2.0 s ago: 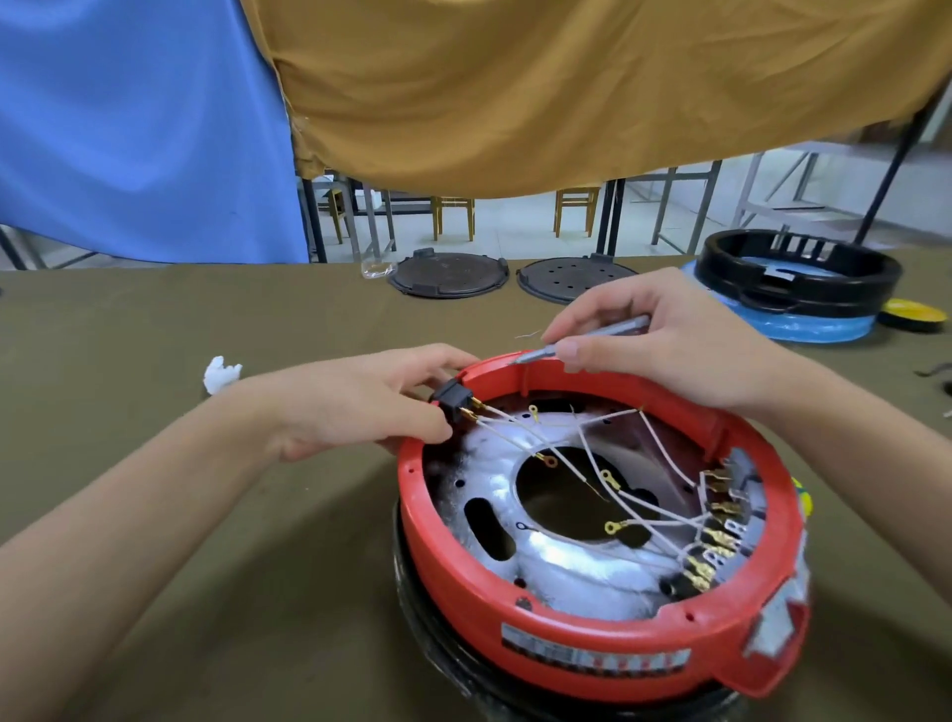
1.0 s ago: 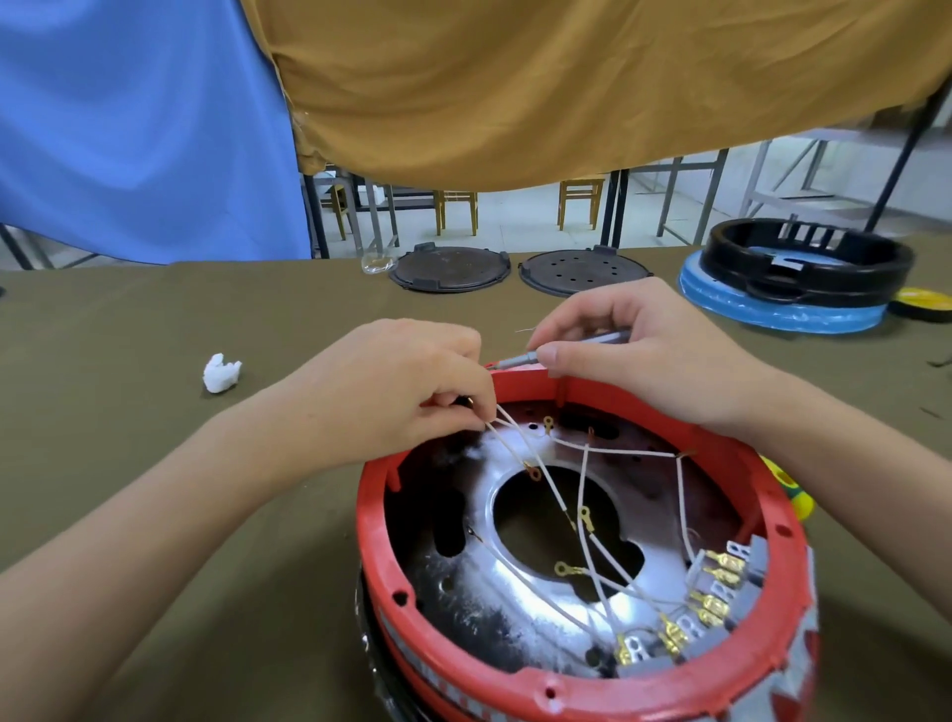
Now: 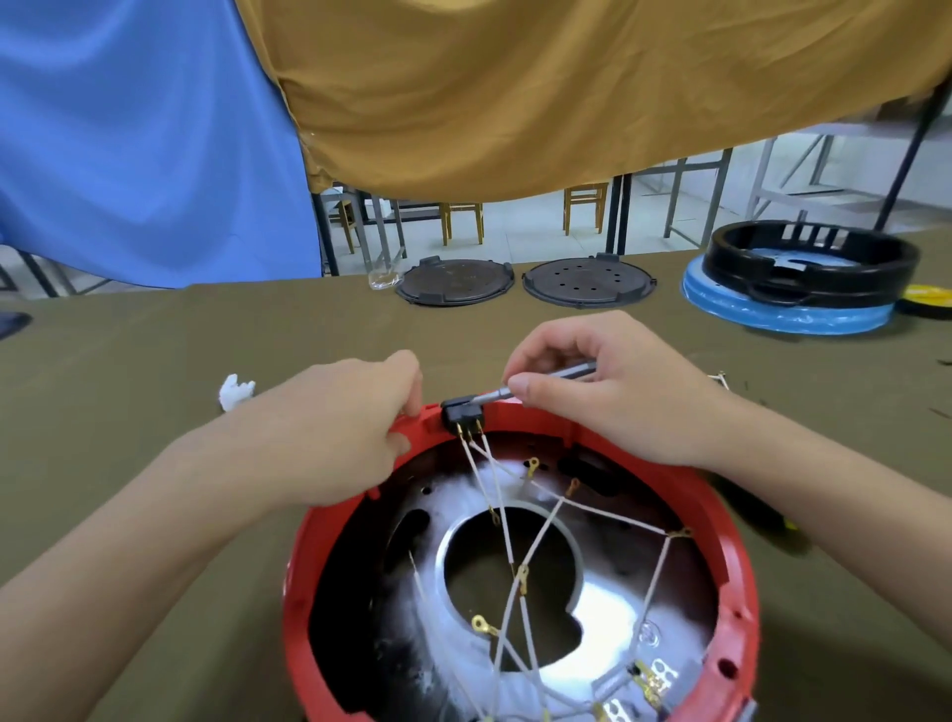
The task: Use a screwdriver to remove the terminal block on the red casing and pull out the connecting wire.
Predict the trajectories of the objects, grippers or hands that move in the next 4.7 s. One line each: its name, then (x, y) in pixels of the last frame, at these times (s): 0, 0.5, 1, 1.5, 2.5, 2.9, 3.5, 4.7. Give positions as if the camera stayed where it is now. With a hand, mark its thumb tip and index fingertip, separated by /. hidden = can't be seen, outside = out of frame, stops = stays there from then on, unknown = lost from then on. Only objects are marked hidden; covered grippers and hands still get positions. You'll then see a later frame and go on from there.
round red casing with switches: (518, 581) (483, 571) stops
slim gray screwdriver: (535, 384) (549, 382) (547, 388) (544, 393) (540, 389) (542, 386) (535, 383) (524, 355)
left hand: (410, 431)/(407, 411) (487, 413)/(455, 441) (485, 421)/(493, 443) (479, 413)/(490, 454) stops
right hand: (510, 379)/(505, 387) (523, 383)/(528, 393) (525, 386)/(530, 398) (519, 391)/(524, 401) (515, 387)/(515, 397) (516, 383)/(519, 393) (508, 388)/(509, 390) (493, 353)/(507, 364)

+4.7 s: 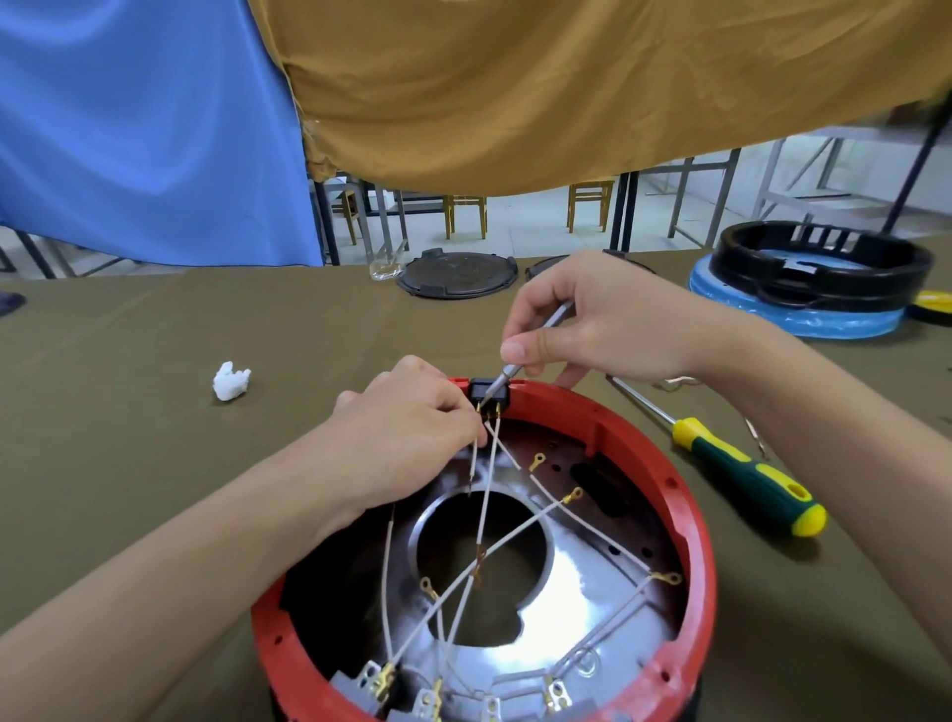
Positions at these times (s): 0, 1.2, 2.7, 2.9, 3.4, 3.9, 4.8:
round red casing with switches: (483, 566) (489, 569) (480, 556) (478, 556) (478, 543) (484, 548) (479, 567)
slim gray screwdriver: (528, 350) (523, 350) (522, 242) (612, 197) (681, 310) (534, 297) (523, 351)
short white wire with ring terminal: (473, 459) (471, 456) (475, 387) (551, 299) (704, 404) (701, 406) hidden
longer white wire with ring terminal: (486, 491) (486, 491) (486, 491) (486, 491) (486, 491) (486, 491) (466, 491)
left hand: (478, 413)/(487, 447) (479, 413)/(491, 449) (487, 335)/(501, 358) (464, 373)/(481, 356) (451, 378)/(470, 372) (462, 390)/(475, 379) (519, 426)/(498, 443)
right hand: (497, 346)/(510, 359) (498, 333)/(518, 341) (477, 325)/(521, 289) (548, 264)/(600, 229) (673, 385)/(696, 339) (546, 285)/(544, 324) (535, 348)/(533, 383)

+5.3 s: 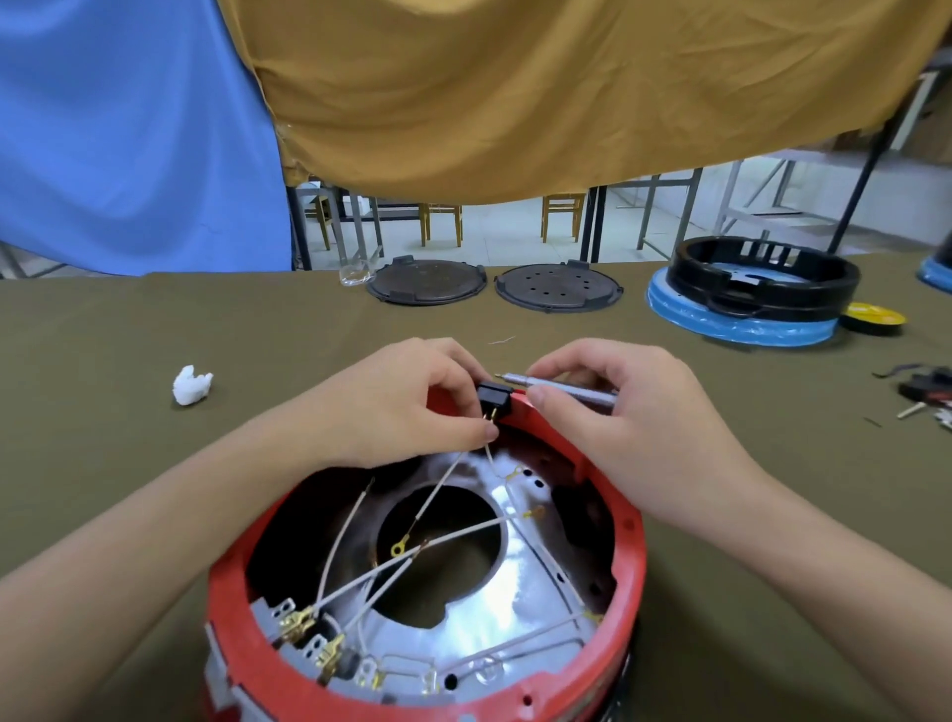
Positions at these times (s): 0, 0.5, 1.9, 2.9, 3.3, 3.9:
slim gray screwdriver: (562, 389) (556, 413) (558, 409) (556, 406) (561, 389) (560, 395)
right hand: (531, 387)/(524, 390) (536, 418)/(527, 424) (531, 408)/(519, 410) (525, 409)/(518, 407) (536, 392)/(526, 394) (524, 403)/(517, 404)

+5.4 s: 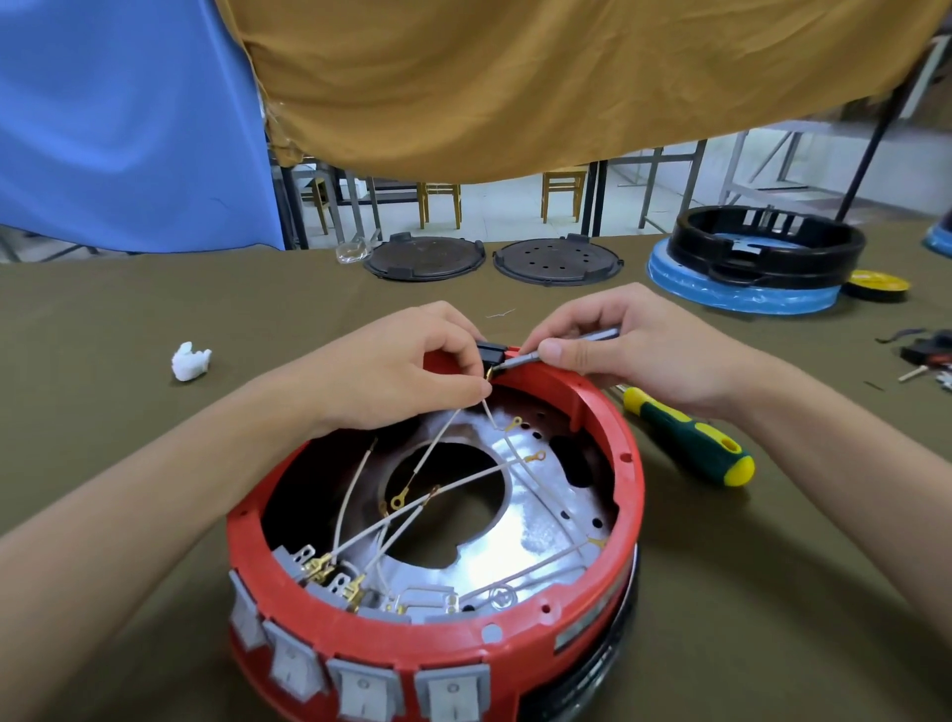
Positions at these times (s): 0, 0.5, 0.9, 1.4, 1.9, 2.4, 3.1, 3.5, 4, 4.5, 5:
slim gray screwdriver: (558, 347) (555, 356) (559, 354) (557, 350) (556, 348) (550, 356) (551, 312) (520, 276) (516, 275) (518, 277) (579, 256)
longer white wire with ring terminal: (439, 438) (437, 439) (436, 437) (438, 437) (434, 439) (435, 424) (440, 399) (448, 391) (460, 385) (470, 390) (520, 307)
left hand: (494, 388)/(480, 404) (494, 389)/(480, 402) (494, 389)/(478, 403) (491, 389)/(477, 402) (491, 392)/(477, 405) (489, 391)/(476, 404) (507, 353)/(497, 368) (504, 347)/(509, 356) (509, 337)/(506, 353) (511, 357)/(510, 365) (470, 297)/(489, 302)
right hand: (541, 349)/(525, 355) (527, 359)/(518, 362) (536, 355)/(524, 359) (539, 351)/(527, 357) (539, 350)/(527, 358) (549, 342)/(531, 359) (509, 333)/(507, 343) (519, 313)/(522, 332) (513, 311)/(515, 329) (521, 310)/(525, 329) (586, 271)/(574, 280)

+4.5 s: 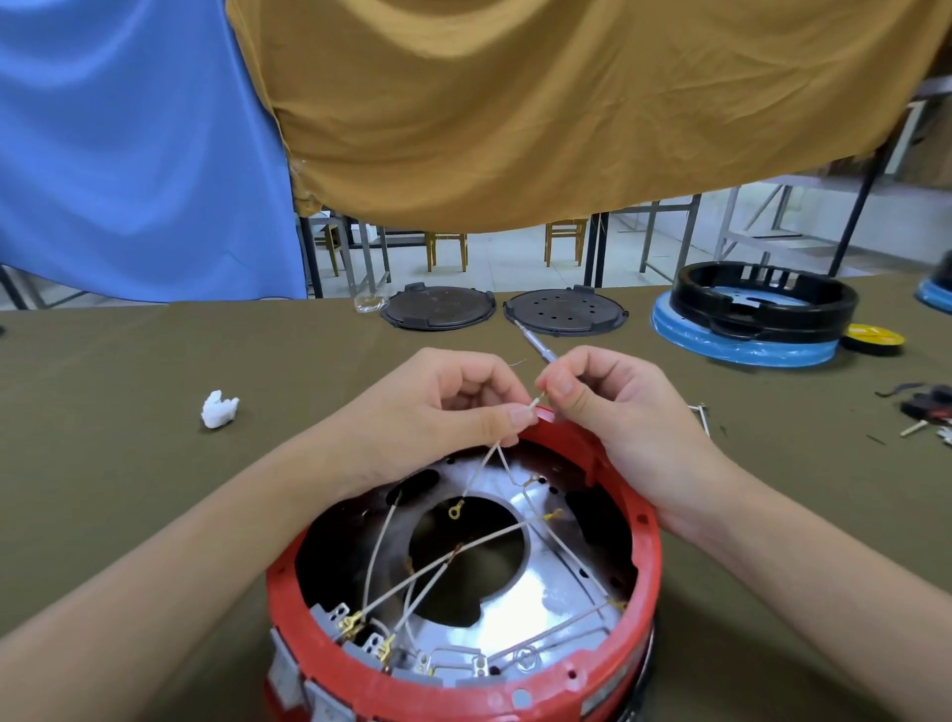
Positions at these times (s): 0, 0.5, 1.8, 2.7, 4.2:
round red casing with switches: (463, 566) (463, 566) (461, 562) (512, 566) (504, 582)
slim gray screwdriver: (538, 345) (591, 322) (657, 329) (595, 352) (580, 383)
longer white wire with ring terminal: (494, 448) (538, 369) (695, 434) hidden hidden
left hand: (532, 418)/(530, 423) (492, 359)/(510, 364) (439, 405)/(462, 404) (458, 401)/(464, 371) (430, 435)/(458, 433)
right hand: (541, 375)/(545, 393) (598, 335)/(587, 344) (656, 348)/(624, 334) (583, 381)/(560, 373) (578, 418)/(544, 399)

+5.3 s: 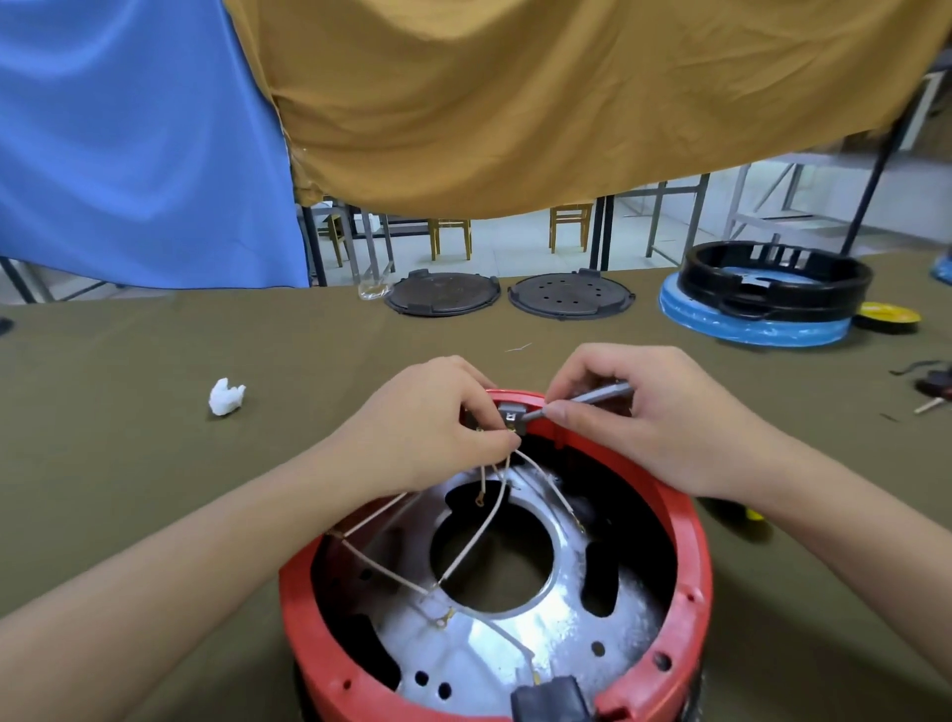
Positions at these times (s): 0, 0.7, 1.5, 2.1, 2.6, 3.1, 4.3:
slim gray screwdriver: (580, 400) (561, 377) (559, 388) (539, 382) (552, 380) (525, 373) (539, 368)
right hand: (546, 408)/(552, 415) (517, 394)/(531, 400) (530, 359)/(563, 405) (507, 346)/(551, 388) (500, 366)/(547, 400) (485, 335)/(545, 373) (508, 332)/(539, 378)

